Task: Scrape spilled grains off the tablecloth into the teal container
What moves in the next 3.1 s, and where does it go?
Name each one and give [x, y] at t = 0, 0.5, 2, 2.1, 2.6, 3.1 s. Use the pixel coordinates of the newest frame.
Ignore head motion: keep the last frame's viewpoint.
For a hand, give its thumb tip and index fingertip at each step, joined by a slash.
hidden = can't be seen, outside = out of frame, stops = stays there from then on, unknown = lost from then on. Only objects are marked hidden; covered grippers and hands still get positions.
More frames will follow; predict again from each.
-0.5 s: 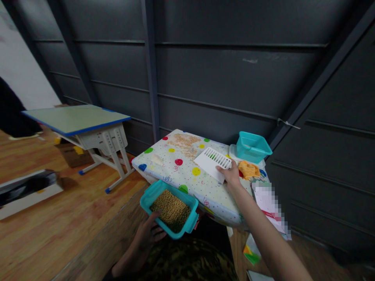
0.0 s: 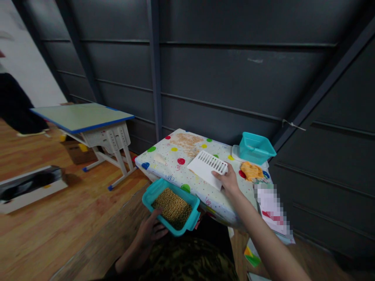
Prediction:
white slotted plastic scraper: [207, 168] [203, 174] [214, 160] [213, 160] [210, 161] [202, 165]
right hand: [213, 171]/[221, 164] [210, 178]/[218, 167] [218, 163]/[226, 158] [217, 163]/[225, 159] [214, 165]/[222, 158] [206, 168]/[214, 159]

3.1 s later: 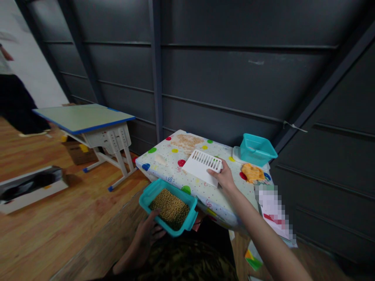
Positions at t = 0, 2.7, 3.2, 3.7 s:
white slotted plastic scraper: [202, 166] [207, 159] [203, 159] [201, 160]
right hand: [207, 169]/[214, 160] [211, 162]/[216, 158] [208, 163]/[212, 158] [206, 164]/[210, 158]

